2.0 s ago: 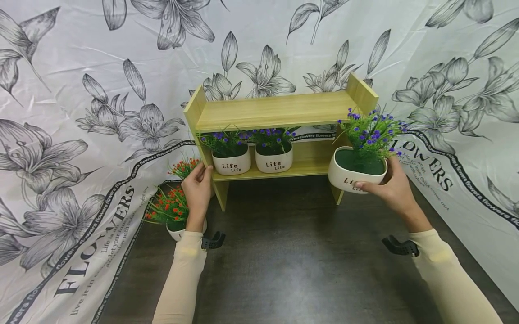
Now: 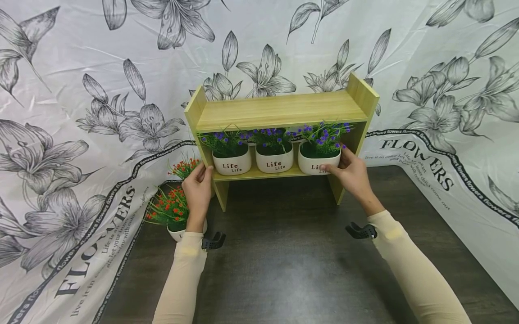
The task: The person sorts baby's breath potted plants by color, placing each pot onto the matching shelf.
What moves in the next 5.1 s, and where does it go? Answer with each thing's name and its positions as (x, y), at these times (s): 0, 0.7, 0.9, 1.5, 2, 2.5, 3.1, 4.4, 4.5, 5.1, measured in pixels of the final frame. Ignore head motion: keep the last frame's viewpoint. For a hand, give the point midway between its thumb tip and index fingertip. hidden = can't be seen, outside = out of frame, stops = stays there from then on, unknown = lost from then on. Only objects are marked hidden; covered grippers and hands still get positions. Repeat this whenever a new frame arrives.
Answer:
left hand: (207, 163) (207, 162) (206, 162) (206, 163) (206, 163) (206, 162) (207, 162) (140, 181) (135, 186) (134, 214)
right hand: (326, 154) (327, 147) (327, 146) (331, 148) (353, 155) (352, 156) (347, 159) stops

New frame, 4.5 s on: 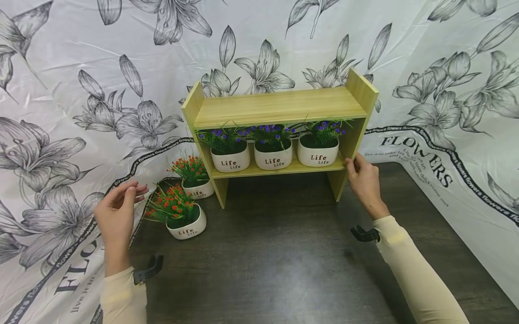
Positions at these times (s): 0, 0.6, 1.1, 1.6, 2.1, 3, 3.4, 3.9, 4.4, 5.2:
white pot with orange flowers: (181, 213) (181, 213) (181, 213) (182, 211) (181, 210) (183, 209) (181, 202) (185, 187) (197, 172) (237, 137)
left hand: (133, 183) (132, 212) (166, 224) (177, 220) (177, 221) (176, 218) (175, 210) (182, 198) (193, 188) (234, 152)

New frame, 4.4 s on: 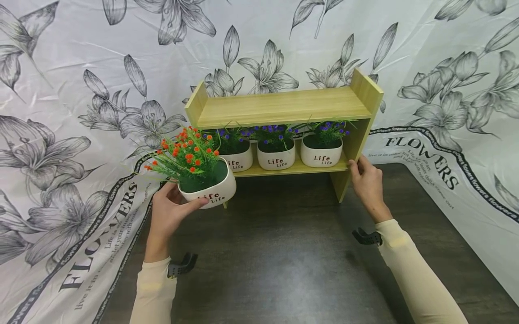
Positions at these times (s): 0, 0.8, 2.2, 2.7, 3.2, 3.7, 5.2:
white pot with orange flowers: (200, 174) (243, 136) (318, 75) (331, 69) (331, 68) (330, 73) (329, 74)
left hand: (196, 187) (237, 152) (302, 83) (316, 78) (315, 73) (317, 79) (244, 84)

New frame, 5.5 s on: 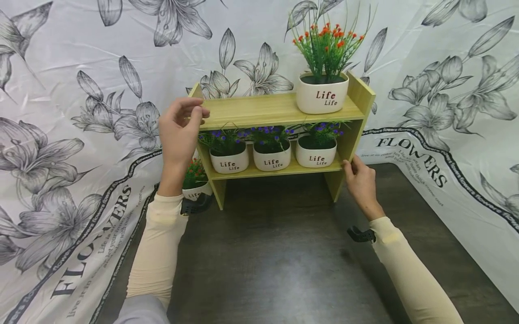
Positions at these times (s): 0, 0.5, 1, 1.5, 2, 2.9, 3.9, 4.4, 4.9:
white pot with orange flowers: (195, 182) (195, 182) (195, 182) (195, 182) (193, 180) (197, 181) (184, 170) (169, 155) (156, 135)
left hand: (199, 103) (165, 133) (161, 166) (172, 183) (182, 184) (192, 188) (179, 179) (163, 167) (147, 150)

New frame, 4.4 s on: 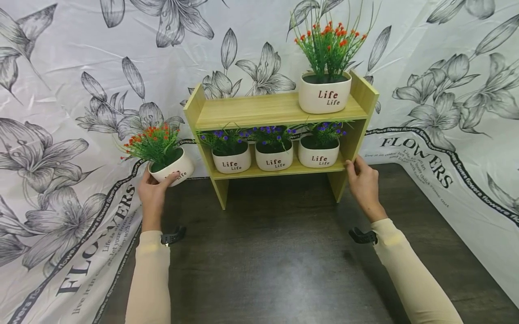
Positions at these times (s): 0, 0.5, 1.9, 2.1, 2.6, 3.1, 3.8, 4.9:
white pot with orange flowers: (165, 157) (148, 137) (147, 81) (160, 74) (199, 64) (227, 67) (231, 77) (234, 81)
left hand: (166, 167) (150, 150) (151, 101) (163, 92) (199, 79) (217, 78) (219, 86) (217, 88)

